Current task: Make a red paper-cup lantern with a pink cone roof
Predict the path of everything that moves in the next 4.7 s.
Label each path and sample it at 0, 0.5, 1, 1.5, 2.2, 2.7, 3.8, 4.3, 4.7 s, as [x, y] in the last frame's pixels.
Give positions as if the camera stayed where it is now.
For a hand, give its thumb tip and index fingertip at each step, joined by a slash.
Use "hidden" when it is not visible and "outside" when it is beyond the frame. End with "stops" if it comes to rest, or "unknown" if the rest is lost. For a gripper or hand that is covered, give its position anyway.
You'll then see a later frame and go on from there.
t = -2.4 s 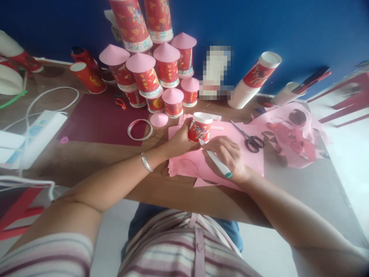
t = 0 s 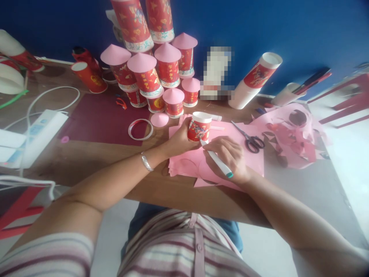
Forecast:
white marker with green end: [219, 162] [226, 161] [220, 163] [223, 162] [221, 163] stops

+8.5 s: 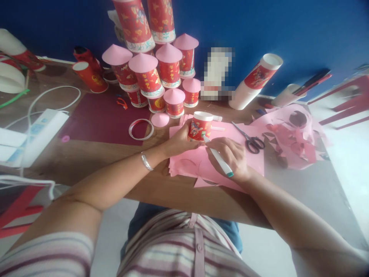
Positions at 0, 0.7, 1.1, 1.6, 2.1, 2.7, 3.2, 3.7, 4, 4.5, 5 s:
white marker with green end: [220, 161] [218, 161] [218, 162] [218, 162] [218, 161] [219, 162] [225, 163] [224, 145] [217, 148] [223, 139] [225, 136]
left hand: [209, 143]/[202, 124] [208, 143]/[201, 124] [207, 145]/[201, 124] [207, 144]/[201, 123] [208, 142]/[202, 123] [208, 141]/[202, 123] [206, 139]/[201, 124] [208, 138]/[206, 124] [208, 138]/[206, 126] [200, 133]/[203, 120] [195, 135]/[203, 120]
right hand: [211, 149]/[204, 144] [208, 150]/[202, 147] [208, 150]/[203, 148] [209, 150]/[203, 148] [209, 150]/[204, 148] [209, 150]/[204, 148] [212, 150]/[207, 146] [216, 142]/[211, 136] [210, 145]/[205, 138] [213, 140]/[213, 131] [213, 138]/[216, 127]

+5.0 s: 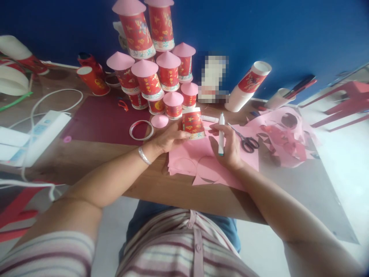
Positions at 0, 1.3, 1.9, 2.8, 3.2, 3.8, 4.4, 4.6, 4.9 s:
small red paper cup: [193, 123] [202, 142] stops
white marker with green end: [221, 135] hidden [222, 126] [226, 131] [220, 132] [207, 128] [205, 122] stops
small marker cap: hidden [190, 122] [191, 122] [193, 125] [193, 130] [195, 128] [198, 121] stops
left hand: [193, 135]/[200, 121] [203, 156]/[211, 130] [188, 127]/[191, 124] [196, 127]/[197, 126] [197, 131]/[199, 130] [197, 130]/[199, 126] [192, 131]/[190, 129] [190, 129]/[188, 130] [189, 127]/[189, 127]

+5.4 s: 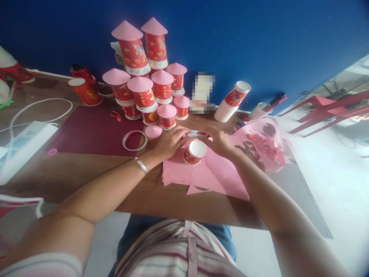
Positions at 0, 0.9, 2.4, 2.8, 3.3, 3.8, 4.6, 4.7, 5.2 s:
white glue stick: [196, 134] [204, 129] [196, 134] [197, 138] [197, 137] [198, 139] [197, 137] [208, 130] [216, 125]
left hand: [190, 138]/[190, 131] [183, 139]/[183, 135] [193, 139]/[190, 132] [195, 142]/[192, 135] [195, 141]/[191, 136] [196, 143]/[193, 137] [195, 143]/[194, 134] [193, 141]/[191, 125] [181, 144]/[182, 142]
right hand: [199, 136]/[195, 135] [207, 131]/[207, 130] [208, 135]/[207, 136] [211, 142]/[206, 140] [212, 141]/[209, 144] [212, 140]/[207, 145] [208, 138]/[205, 136] [217, 129]/[215, 128] [224, 121]/[224, 129]

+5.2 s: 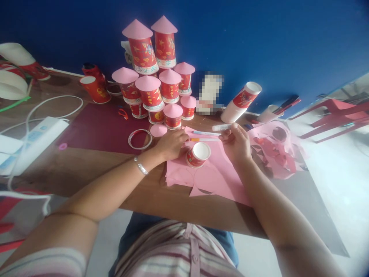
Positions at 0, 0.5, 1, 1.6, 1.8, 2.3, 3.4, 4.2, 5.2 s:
small red paper cup: [199, 154] [199, 154] [200, 154] [192, 143] [193, 146] [193, 146] [194, 146] [194, 148] [193, 145]
white glue stick: [223, 127] [221, 128] [224, 127] [227, 128] [225, 128] [225, 131] [219, 138] stops
left hand: [185, 144]/[187, 143] [186, 137]/[189, 132] [195, 156]/[200, 136] [199, 156]/[196, 138] [199, 158]/[196, 140] [200, 159]/[198, 140] [200, 160]/[197, 142] [200, 162]/[198, 143] [200, 159]/[195, 140]
right hand: [232, 123]/[230, 130] [229, 124]/[226, 130] [231, 124]/[230, 132] [233, 122]/[231, 133] [227, 127]/[228, 132] [224, 128]/[221, 133] [206, 137]/[213, 141] stops

